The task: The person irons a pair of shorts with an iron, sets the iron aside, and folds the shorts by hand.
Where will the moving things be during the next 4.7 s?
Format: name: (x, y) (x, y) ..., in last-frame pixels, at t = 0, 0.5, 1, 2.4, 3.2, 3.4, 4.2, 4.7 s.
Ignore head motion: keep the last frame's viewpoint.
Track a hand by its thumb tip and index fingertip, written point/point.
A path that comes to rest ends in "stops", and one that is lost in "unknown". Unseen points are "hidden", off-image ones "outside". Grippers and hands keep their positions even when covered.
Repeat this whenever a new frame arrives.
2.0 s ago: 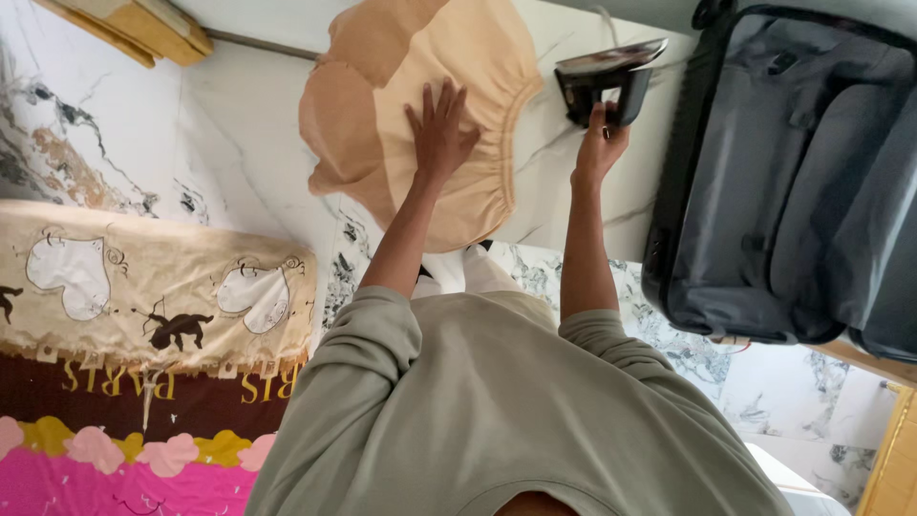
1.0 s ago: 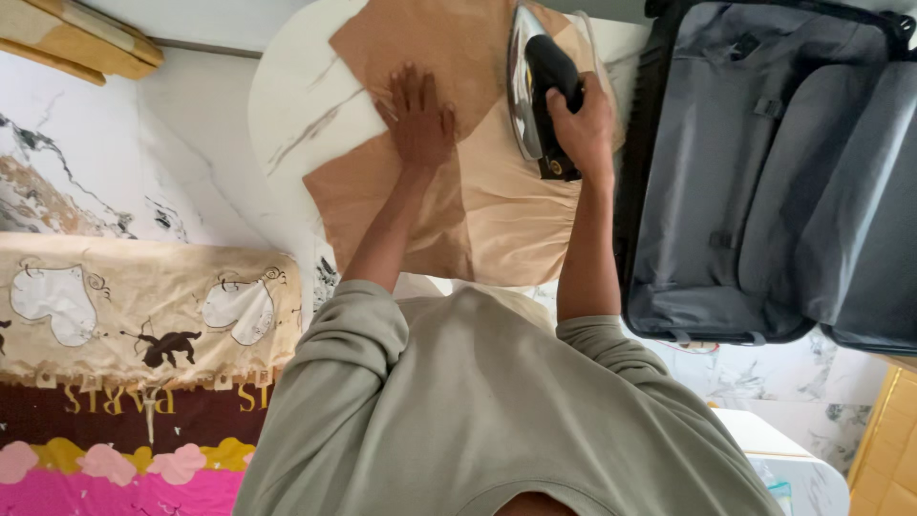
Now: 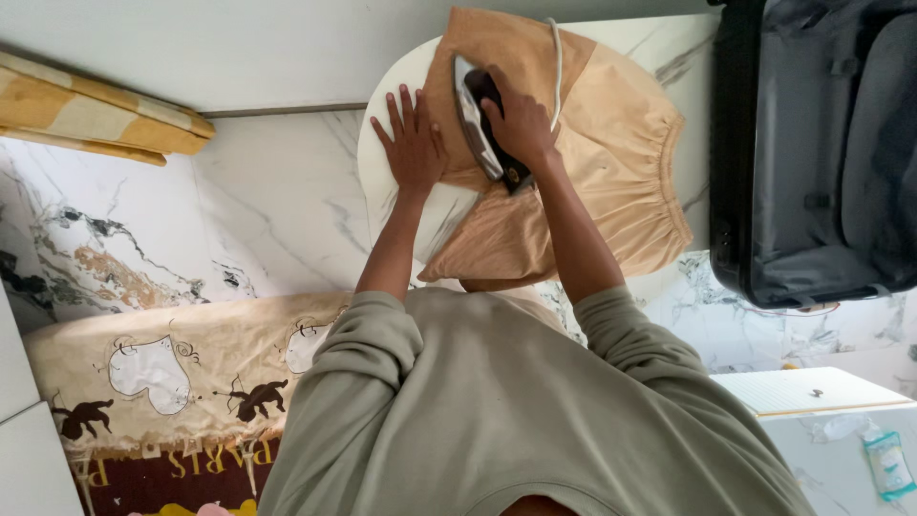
black and silver iron: (490, 123) (493, 109) (503, 100) (507, 143) (557, 130) (563, 132) (591, 121) (519, 139)
two-tone tan shorts: (552, 155) (544, 156) (549, 156) (544, 165) (513, 164) (513, 161) (510, 157) (525, 177)
left hand: (433, 124)/(418, 89) (430, 128)/(415, 93) (435, 125)/(418, 91) (449, 90)/(435, 54) (487, 111)/(477, 71) (483, 113)/(472, 71) (481, 110)/(462, 70) (438, 51)/(426, 31)
right hand: (486, 103)/(495, 63) (485, 82)/(497, 44) (493, 72)/(510, 34) (500, 121)/(518, 85) (558, 97)/(577, 71) (562, 101)/(584, 72) (590, 92)/(605, 61) (512, 112)/(528, 81)

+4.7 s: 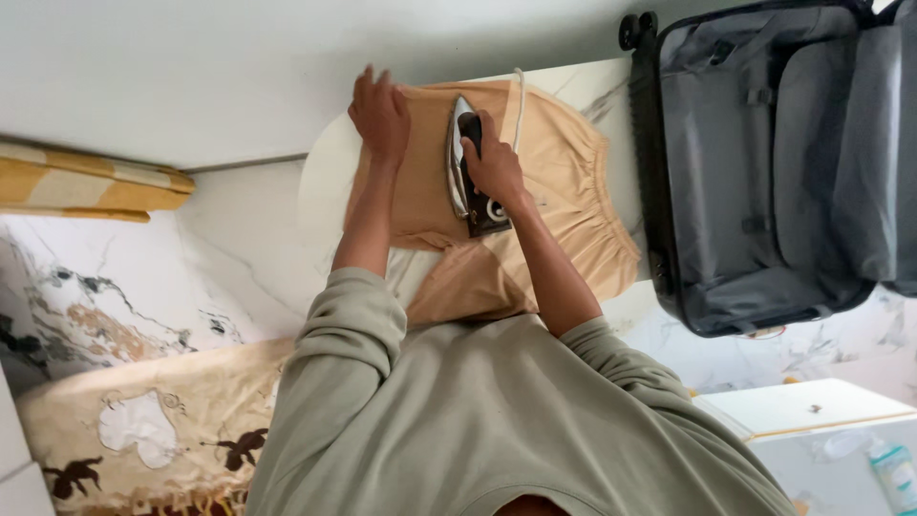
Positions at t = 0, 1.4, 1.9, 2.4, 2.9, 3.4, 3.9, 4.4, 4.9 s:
black and silver iron: (474, 166) (470, 139) (481, 149) (512, 136) (515, 129) (434, 123) (434, 137) (446, 133) (469, 150)
two-tone tan shorts: (490, 201) (494, 176) (481, 178) (476, 174) (483, 174) (494, 167) (493, 179) (498, 177) (501, 189)
left hand: (399, 90)/(387, 74) (412, 106)/(403, 75) (416, 118)/(405, 81) (416, 123)/(405, 88) (417, 130)/(404, 97) (389, 135)/(382, 96) (389, 116)/(380, 81) stops
right hand: (465, 142)/(479, 113) (465, 116)/(486, 86) (479, 125)/(505, 99) (519, 108)/(543, 90) (521, 100)/(542, 81) (421, 99)/(435, 61) (426, 117)/(435, 83) (439, 111)/(453, 78) (462, 130)/(475, 97)

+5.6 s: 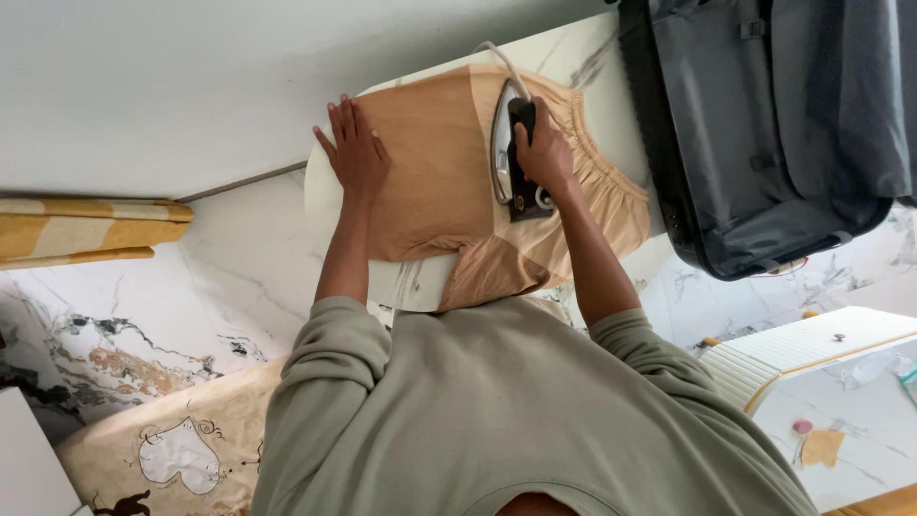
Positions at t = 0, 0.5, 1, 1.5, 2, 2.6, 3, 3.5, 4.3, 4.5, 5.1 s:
black and silver iron: (520, 151) (531, 120) (479, 150) (466, 145) (507, 146) (546, 145) (539, 137) (471, 124) (517, 114) (540, 118) (560, 102)
two-tone tan shorts: (496, 183) (499, 171) (510, 165) (529, 162) (530, 163) (516, 167) (516, 166) (526, 166) (516, 166) (512, 161) (522, 156)
left hand: (374, 133)/(355, 103) (440, 157)/(415, 123) (415, 154)/(397, 125) (412, 165)/(396, 136) (411, 163)/(395, 131) (395, 168)/(377, 137) (402, 154)/(377, 129) (415, 119)/(399, 85) (411, 118)/(394, 83) (408, 114)/(389, 79) (456, 153)/(428, 123)
right hand: (519, 128)/(536, 98) (538, 86)/(560, 60) (470, 129)/(485, 92) (459, 122)/(474, 87) (504, 123)/(519, 91) (546, 124)/(560, 95) (525, 116)/(542, 77) (458, 97)/(467, 65) (514, 88)/(536, 58) (540, 90)/(560, 58) (566, 71)/(585, 43)

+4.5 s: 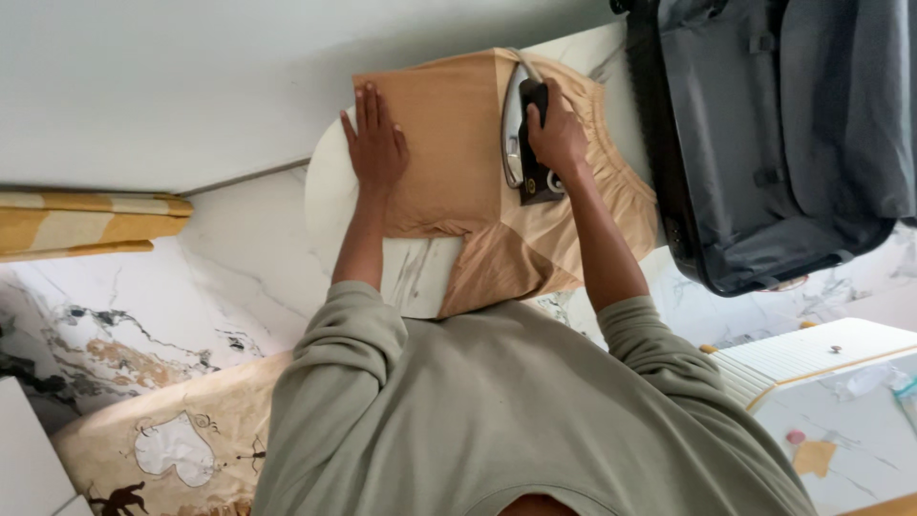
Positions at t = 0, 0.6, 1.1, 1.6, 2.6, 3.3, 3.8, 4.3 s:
black and silver iron: (530, 135) (551, 120) (491, 153) (459, 190) (450, 153) (492, 135) (546, 120) (558, 113)
two-tone tan shorts: (502, 178) (512, 173) (517, 185) (515, 182) (519, 150) (518, 158) (508, 158) (510, 153)
left hand: (396, 128)/(377, 92) (445, 168)/(417, 137) (432, 146)/(416, 115) (380, 172)/(365, 143) (351, 172)/(322, 153) (419, 136)/(395, 110) (468, 121)/(445, 87) (464, 139)/(430, 108)
right hand: (531, 108)/(551, 76) (557, 89)/(577, 62) (482, 132)/(496, 95) (457, 196)/(434, 161) (442, 155)/(428, 125) (486, 116)/(498, 89) (547, 90)/(571, 78) (560, 81)/(582, 77)

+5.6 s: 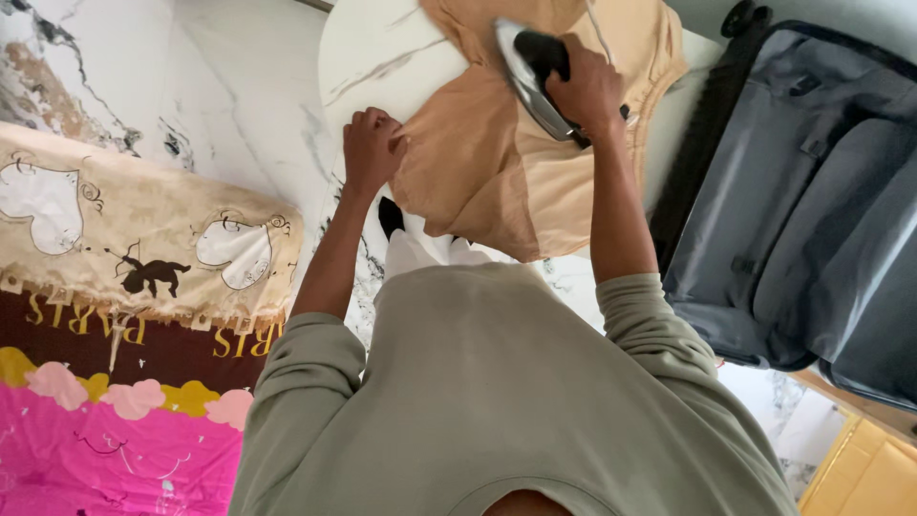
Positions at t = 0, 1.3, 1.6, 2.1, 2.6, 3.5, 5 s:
black and silver iron: (545, 82) (542, 113) (535, 109) (512, 106) (524, 83) (473, 98) (430, 61)
two-tone tan shorts: (519, 115) (499, 102) (493, 107) (477, 102) (458, 96) (467, 93) (468, 104)
left hand: (410, 143)/(398, 128) (446, 110)/(433, 70) (447, 98)/(436, 62) (426, 85)/(417, 48) (411, 74)/(388, 32) (384, 72)/(372, 35) (381, 72)/(361, 26)
right hand: (554, 75)/(563, 42) (555, 112)/(552, 90) (543, 107)/(544, 87) (496, 97)/(514, 77) (515, 50)/(540, 50) (461, 76)/(485, 61) (408, 42)/(432, 13)

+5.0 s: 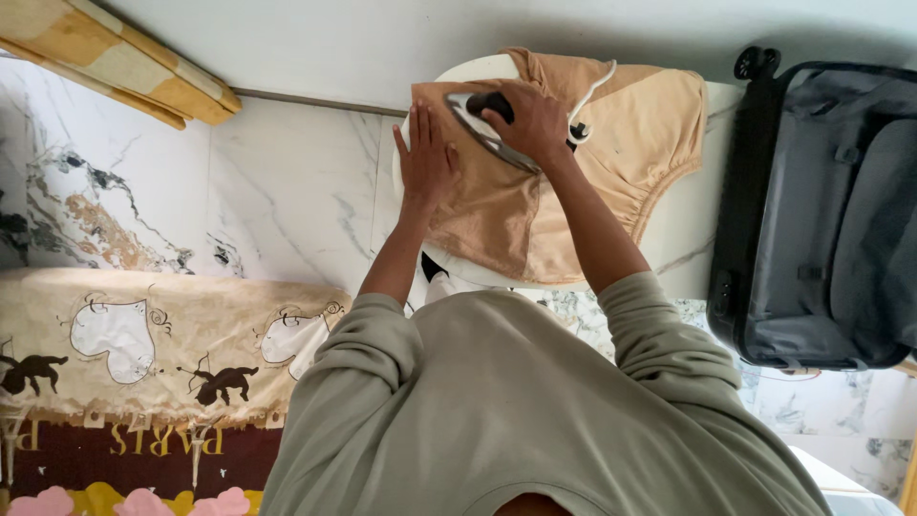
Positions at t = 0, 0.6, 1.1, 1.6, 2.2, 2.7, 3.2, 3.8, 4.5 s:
black and silver iron: (504, 126) (497, 123) (526, 137) (579, 171) (593, 129) (593, 145) (580, 157) (571, 168) (498, 164)
two-tone tan shorts: (550, 158) (551, 152) (549, 156) (546, 159) (546, 138) (539, 135) (543, 130) (532, 141) (546, 127)
left hand: (451, 143)/(429, 107) (445, 138)/(423, 105) (446, 140)/(425, 103) (447, 130)/(425, 98) (453, 173)/(421, 150) (514, 170)/(500, 142) (533, 192)/(530, 154) (509, 180)/(505, 152) (423, 170)/(413, 144)
right hand: (484, 114)/(501, 85) (479, 114)/(490, 84) (514, 121)/(528, 94) (568, 159)/(587, 144) (586, 109)/(605, 94) (581, 128)/(594, 112) (581, 124)/(598, 119) (569, 143)/(586, 132) (479, 147)/(495, 126)

